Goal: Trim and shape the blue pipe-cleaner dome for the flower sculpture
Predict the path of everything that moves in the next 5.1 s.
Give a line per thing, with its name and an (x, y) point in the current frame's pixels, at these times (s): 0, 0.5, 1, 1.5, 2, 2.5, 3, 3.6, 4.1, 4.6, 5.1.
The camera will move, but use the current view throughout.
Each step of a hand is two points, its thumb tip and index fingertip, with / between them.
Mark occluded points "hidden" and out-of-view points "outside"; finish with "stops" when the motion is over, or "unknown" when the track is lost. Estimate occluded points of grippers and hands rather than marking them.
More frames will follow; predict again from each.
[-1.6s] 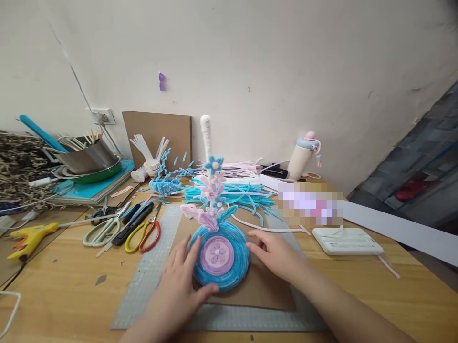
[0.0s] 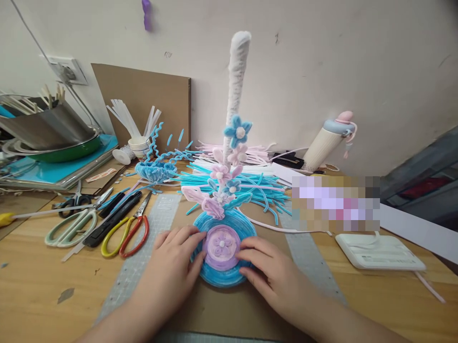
left hand: (203, 249)/(209, 237) (197, 245)/(209, 238) (200, 246)/(211, 238) (200, 247)/(211, 239) (184, 227)/(187, 230) (184, 231)/(185, 213) (195, 236)/(197, 232) (183, 252)/(212, 239) (181, 257)/(210, 238) (179, 255)/(211, 236) (184, 248)/(210, 234)
right hand: (246, 267)/(234, 259) (248, 245)/(248, 255) (236, 268)/(227, 279) (231, 269)/(229, 278) (280, 216)/(274, 207) (266, 245)/(253, 240) (267, 231)/(258, 224) (246, 251)/(235, 228) (235, 226)/(225, 225) (240, 224)/(230, 228) (263, 224)/(258, 239)

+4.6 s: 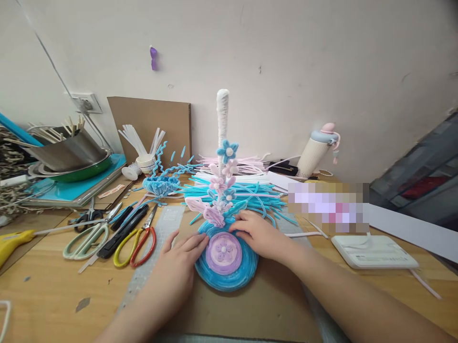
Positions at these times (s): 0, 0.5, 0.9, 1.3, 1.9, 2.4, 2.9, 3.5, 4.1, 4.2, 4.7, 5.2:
pipe-cleaner flower sculpture with round blue base and white stem: (223, 217) (223, 216) (223, 219) (222, 221) (218, 227) (219, 226) (219, 225) (219, 226) (220, 226) (221, 225) (215, 228) (219, 225)
left hand: (186, 260)/(214, 242) (190, 254)/(213, 240) (191, 239)/(195, 245) (196, 244)/(201, 237) (207, 161)/(210, 155) (224, 157)/(230, 151) (222, 154)/(224, 163) (215, 155)/(215, 169) (223, 158)/(224, 168) (223, 162)/(224, 174) (206, 153)/(211, 157) (192, 260)/(196, 229)
right hand: (240, 230)/(231, 234) (260, 229)/(256, 243) (255, 219)/(247, 217) (251, 291)/(243, 234) (247, 117)/(236, 116) (211, 109)/(204, 104) (216, 118)/(207, 115) (222, 124)/(217, 127) (237, 132)/(229, 134) (235, 128)/(229, 126) (190, 118)/(244, 119) (218, 120)/(216, 131)

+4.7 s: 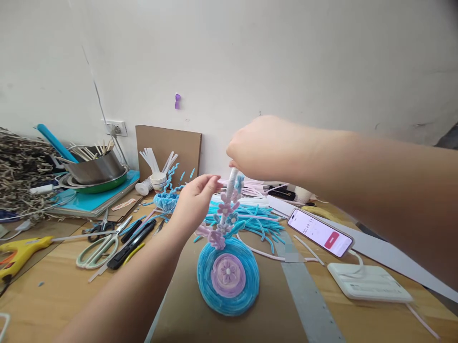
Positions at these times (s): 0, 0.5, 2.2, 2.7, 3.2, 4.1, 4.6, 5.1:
pipe-cleaner flower sculpture with round blue base and white stem: (225, 239) (223, 241) (233, 269) (234, 267) (234, 269) (231, 268) (232, 268) (235, 269)
left hand: (218, 180)/(221, 183) (199, 272)/(202, 244) (225, 237)/(224, 239) (219, 258)/(224, 259) (219, 259)/(225, 259) (218, 258)/(221, 264) (220, 257)/(225, 260) (218, 257)/(222, 262)
right hand: (211, 158)/(247, 163) (230, 160)/(227, 166) unknown

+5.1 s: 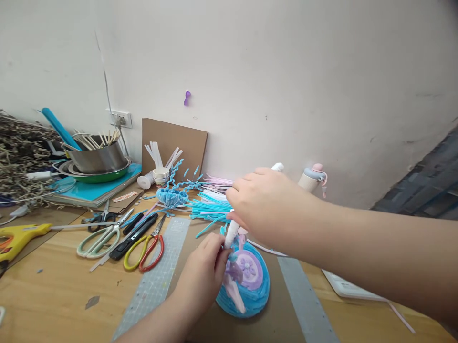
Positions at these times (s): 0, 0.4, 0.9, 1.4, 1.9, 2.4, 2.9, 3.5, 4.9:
left hand: (225, 250)/(229, 255) (226, 248)/(231, 251) (225, 250)/(230, 252) (225, 249)/(231, 250) (225, 251)/(230, 253) (226, 249)/(229, 250) (235, 228)/(234, 231) (235, 231)/(226, 238) (237, 228)/(228, 236)

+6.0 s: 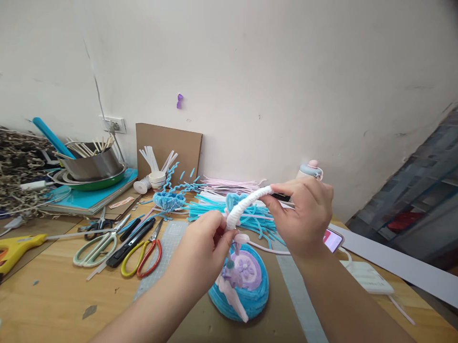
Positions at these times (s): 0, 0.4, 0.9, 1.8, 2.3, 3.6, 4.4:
pipe-cleaner flower sculpture with round blue base and white stem: (235, 259) (229, 249) (227, 240) (228, 239) (229, 239) (228, 242) (237, 250)
left hand: (232, 231)/(226, 240) (220, 214)/(221, 220) (222, 194)/(226, 196) (222, 195)/(223, 199) (222, 197)/(217, 206) (223, 216)/(218, 223) (230, 245)/(225, 255)
right hand: (262, 193)/(274, 191) (267, 224)/(262, 225) (258, 249)/(255, 247) (244, 174)/(241, 186) (246, 186)/(239, 195) (241, 182)/(238, 179) (245, 205)/(251, 194)

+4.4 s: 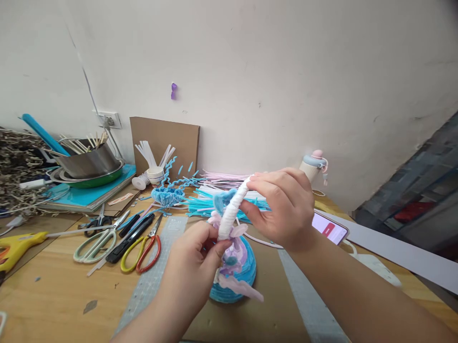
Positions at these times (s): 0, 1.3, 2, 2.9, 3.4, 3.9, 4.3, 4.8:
left hand: (225, 242)/(220, 252) (226, 247)/(219, 259) (229, 246)/(224, 246) (226, 233)/(222, 241) (225, 235)/(222, 240) (223, 233)/(223, 241) (220, 235)/(220, 243) (226, 229)/(218, 239)
right hand: (240, 200)/(246, 189) (247, 204)/(245, 206) (243, 204)/(244, 203) (244, 203)/(244, 200) (241, 209)/(246, 203) (244, 208)/(250, 211) (240, 209)/(247, 211) (250, 191)/(250, 183)

